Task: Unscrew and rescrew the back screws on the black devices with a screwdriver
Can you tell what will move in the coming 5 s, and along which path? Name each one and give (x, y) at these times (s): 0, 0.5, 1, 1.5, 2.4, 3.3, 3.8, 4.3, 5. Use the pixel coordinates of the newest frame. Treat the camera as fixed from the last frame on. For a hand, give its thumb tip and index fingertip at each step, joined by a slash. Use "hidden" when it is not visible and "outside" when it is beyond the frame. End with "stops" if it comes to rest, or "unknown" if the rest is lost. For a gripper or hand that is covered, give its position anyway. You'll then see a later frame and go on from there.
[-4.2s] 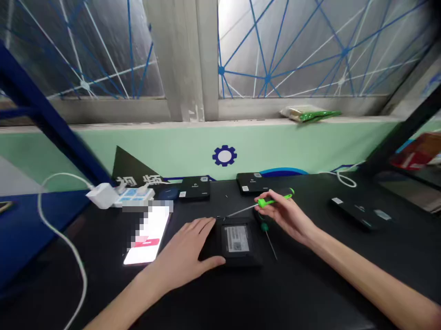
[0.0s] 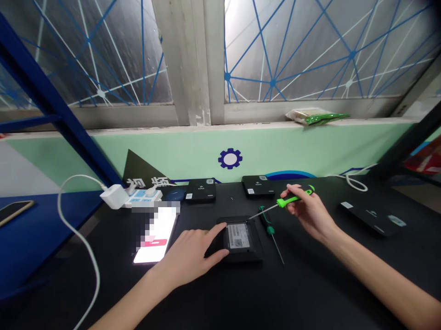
lime green and black screwdriver: (282, 203) (283, 201) (270, 201) (259, 198) (272, 196) (275, 212) (274, 213) (275, 210) (270, 205)
black device with large white label: (239, 238) (239, 238) (239, 238) (239, 238) (236, 234) (235, 231) (234, 230) (234, 230) (234, 237)
left hand: (226, 250)/(225, 224) (226, 250)/(225, 224) (226, 248)/(227, 227) (227, 252)/(227, 227) (224, 246)/(221, 219) (224, 243)/(224, 224) (229, 259)/(242, 238) (232, 258)/(242, 240) (218, 247)/(224, 254)
right hand: (289, 187)/(290, 192) (288, 186)/(289, 192) (278, 193)/(275, 196) (265, 199)/(263, 197) (284, 187)/(278, 191) (279, 190)/(278, 203) (278, 192)/(278, 204) (279, 190)/(278, 201) (279, 190)/(274, 199)

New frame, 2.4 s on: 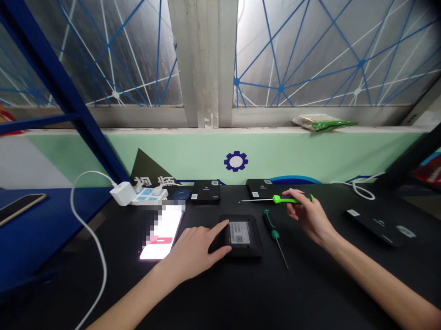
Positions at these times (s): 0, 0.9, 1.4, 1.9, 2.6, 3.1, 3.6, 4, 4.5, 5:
lime green and black screwdriver: (278, 199) (280, 215) (280, 216) (281, 213) (275, 208) (283, 209) (278, 205) (267, 195) (265, 197) (257, 199)
left hand: (230, 246)/(226, 220) (229, 244)/(229, 225) (234, 260)/(246, 240) (236, 258)/(247, 241) (223, 247)/(229, 254) (224, 236)/(226, 222) (233, 247)/(231, 216) (233, 249)/(231, 215) (232, 250)/(229, 215) (231, 253)/(228, 215)
right hand: (290, 191)/(283, 195) (286, 194)/(284, 206) (284, 195)/(284, 207) (286, 193)/(284, 204) (285, 194)/(279, 202) (290, 193)/(288, 203) (281, 186)/(285, 198) (262, 176)/(271, 187) (258, 178)/(267, 189) (248, 183)/(259, 193)

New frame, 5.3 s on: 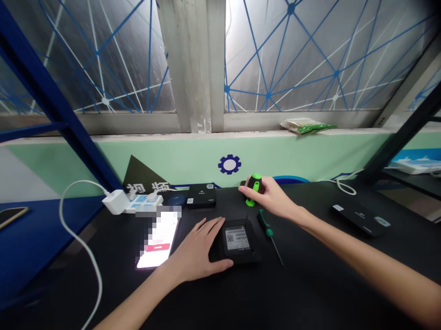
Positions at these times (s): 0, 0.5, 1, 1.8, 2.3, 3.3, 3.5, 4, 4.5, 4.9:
right hand: (240, 191)/(249, 199) (245, 217)/(243, 220) (250, 216)/(245, 216) (249, 216)/(248, 217) (251, 215)/(246, 214) (250, 214)/(245, 213) (248, 215)/(247, 217) (249, 215)/(244, 217) (247, 214)/(246, 214) (250, 213)/(246, 213)

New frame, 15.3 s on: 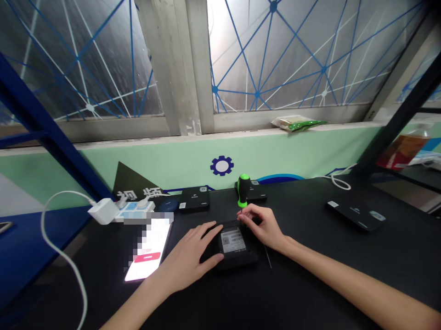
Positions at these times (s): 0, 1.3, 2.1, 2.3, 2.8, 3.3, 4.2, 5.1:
lime green and black screwdriver: (243, 203) (253, 200) (253, 197) (251, 198) (241, 205) stops
black device with large white label: (234, 243) (234, 244) (227, 237) (231, 241) stops
left hand: (222, 256)/(225, 227) (221, 255)/(229, 233) (218, 247)/(214, 219) (222, 251)/(215, 223) (222, 254)/(218, 225) stops

